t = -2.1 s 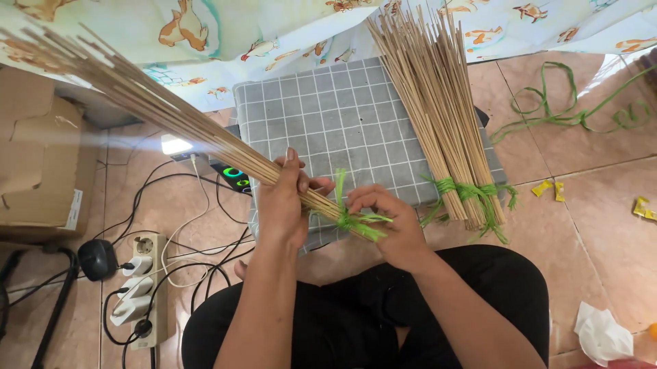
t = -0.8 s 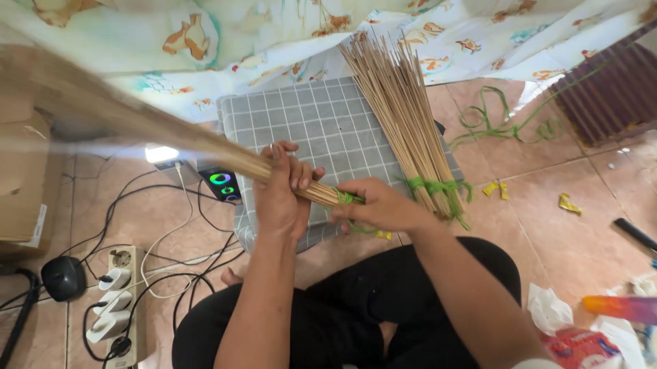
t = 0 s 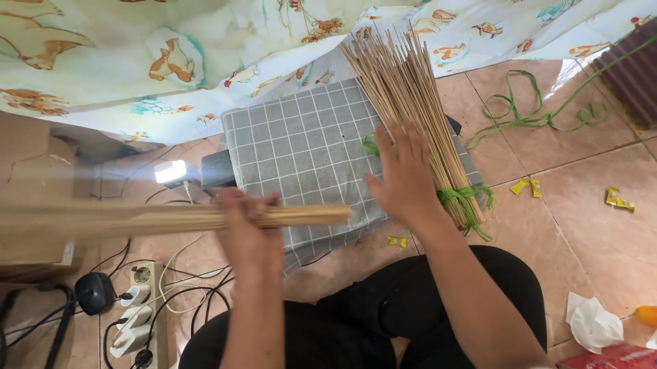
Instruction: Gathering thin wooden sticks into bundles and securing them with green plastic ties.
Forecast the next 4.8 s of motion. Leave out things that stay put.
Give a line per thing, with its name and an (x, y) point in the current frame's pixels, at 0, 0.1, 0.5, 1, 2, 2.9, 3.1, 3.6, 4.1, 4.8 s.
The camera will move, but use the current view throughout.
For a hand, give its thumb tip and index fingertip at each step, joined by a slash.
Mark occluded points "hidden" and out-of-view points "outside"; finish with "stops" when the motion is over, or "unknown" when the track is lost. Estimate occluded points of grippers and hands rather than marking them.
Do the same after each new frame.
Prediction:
bundle of thin wooden sticks: (164, 218) (195, 196) (331, 190) (329, 165) (320, 148) stops
bundle of thin wooden sticks: (433, 123) (433, 123) (433, 123) (433, 123) (433, 123) (433, 149) (326, 170) (192, 178) (209, 154) (218, 151)
green plastic tie: (371, 146) (387, 148) stops
green plastic tie: (467, 195) (467, 195) (467, 195) (467, 195) (467, 195) (509, 250) (441, 277) (349, 234) (335, 246) (336, 235)
left hand: (213, 187)/(235, 195) (263, 183)/(280, 190) (282, 193)/(246, 173) (339, 210)/(327, 205) (327, 205)/(309, 193) (348, 202)/(338, 190) (382, 232)/(366, 205) (300, 194)/(303, 180) (305, 190)/(302, 180) (304, 185)/(301, 186)
right hand: (365, 173)/(378, 128) (338, 224)/(344, 175) (354, 250)/(349, 221) (343, 199)/(353, 181) (470, 159)/(475, 141) (488, 242)/(500, 212) (420, 248)/(406, 224) (359, 254)/(351, 219) (354, 236)/(351, 239) (347, 232)/(338, 226)

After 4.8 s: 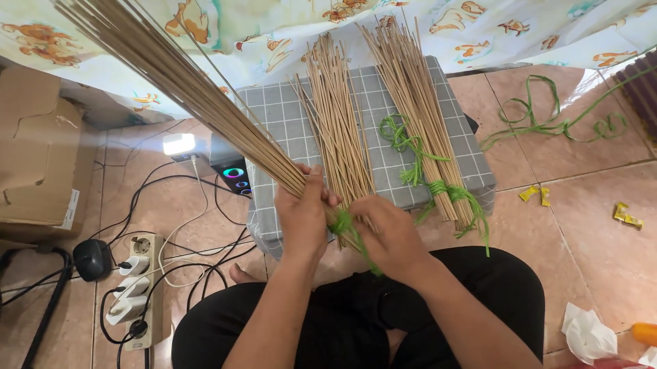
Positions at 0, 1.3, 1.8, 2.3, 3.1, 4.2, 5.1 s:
bundle of thin wooden sticks: (231, 125) (236, 142) (199, 142) (188, 156) (188, 167) (208, 136) (307, 169)
green plastic tie: (343, 222) (347, 228) (350, 235) (345, 209) (353, 210) (426, 124) (426, 124)
left hand: (315, 168)/(311, 170) (311, 170)/(304, 162) (312, 168)/(312, 156) (292, 162)/(289, 151) (279, 164)/(287, 156) (277, 170)/(286, 184) (323, 188)/(299, 172)
right hand: (354, 220)/(345, 213) (422, 172)/(385, 184) (354, 214)/(338, 210) (355, 195)/(347, 179) (323, 225)/(330, 179) (391, 181)/(393, 160) (359, 207)/(356, 169)

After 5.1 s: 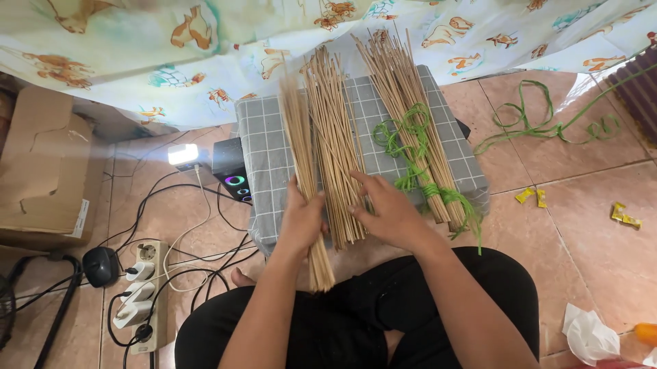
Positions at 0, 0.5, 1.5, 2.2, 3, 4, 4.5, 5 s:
bundle of thin wooden sticks: (304, 174) (303, 147) (282, 123) stops
bundle of thin wooden sticks: (423, 125) (423, 125) (423, 125) (430, 120) (427, 127) (233, 146) (180, 133) (222, 133)
green plastic tie: (415, 128) (415, 128) (407, 130) (367, 131) stops
green plastic tie: (455, 198) (455, 198) hidden (465, 195) (508, 232) (328, 232) (321, 219) (341, 226)
left hand: (320, 192)/(297, 178) (315, 186)/(290, 157) (320, 187)/(295, 168) (315, 186)/(290, 167) (372, 203)/(370, 202) (298, 171)/(294, 160) (286, 170)/(279, 163) (317, 171)/(314, 165)
right hand: (355, 209)/(352, 173) (379, 190)/(379, 171) (418, 137)/(415, 135) (452, 177)/(462, 154) (481, 232)/(488, 181) (353, 233)/(347, 195) (334, 265)/(330, 261) (351, 212)/(348, 209)

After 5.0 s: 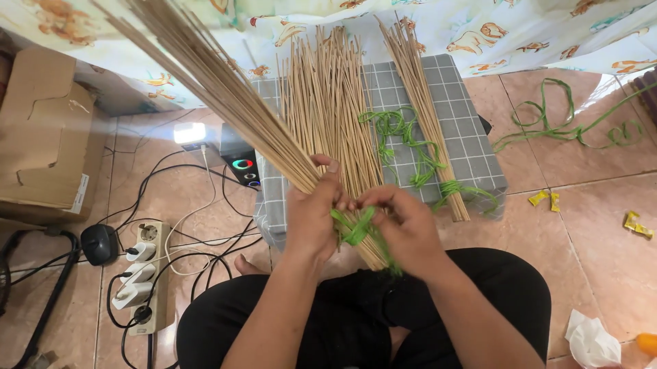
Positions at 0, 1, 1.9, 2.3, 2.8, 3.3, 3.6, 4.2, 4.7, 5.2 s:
bundle of thin wooden sticks: (257, 128) (197, 145) (185, 161) (156, 186) (169, 178) (261, 131) (280, 162) (286, 126) (299, 138) (299, 138)
green plastic tie: (358, 227) (355, 221) (361, 226) (377, 196) (425, 144) (423, 153) stops
left hand: (334, 166)/(331, 159) (281, 159)/(307, 176) (254, 163)/(278, 181) (177, 164)/(208, 186) (196, 160)/(221, 183) (304, 177)/(303, 170) (294, 186)/(295, 183) (296, 149)/(265, 128) (281, 157)/(272, 155) (296, 155)/(279, 152)
right hand: (366, 211)/(364, 207) (337, 234)/(346, 197) (339, 224)/(347, 195) (389, 198)/(377, 183) (415, 154)/(446, 122) (327, 255)/(330, 199) (335, 240)/(359, 178) (350, 215)/(373, 166) (377, 198)/(385, 166) (382, 199)/(389, 172)

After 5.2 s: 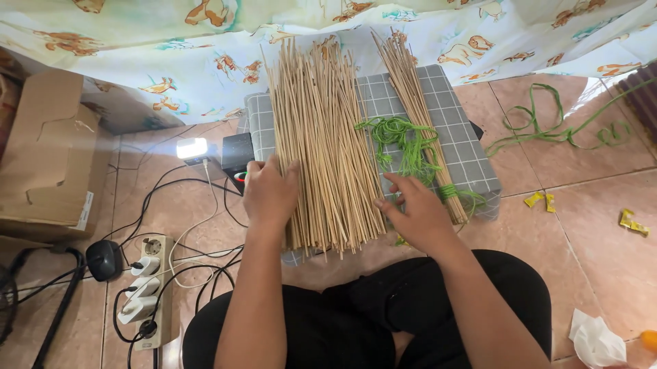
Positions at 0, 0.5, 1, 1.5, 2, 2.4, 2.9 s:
left hand: (293, 164)/(277, 161) (242, 200)/(240, 201) (254, 198)/(246, 204) (255, 200)/(247, 204) (253, 200)/(243, 202) (256, 180)/(245, 178) (302, 173)/(284, 166)
right hand: (379, 204)/(385, 178) (391, 198)/(399, 174) (449, 183)/(446, 173) (444, 182)/(444, 172) (442, 212)/(437, 214) (347, 285)/(339, 254) (342, 266)/(355, 265)

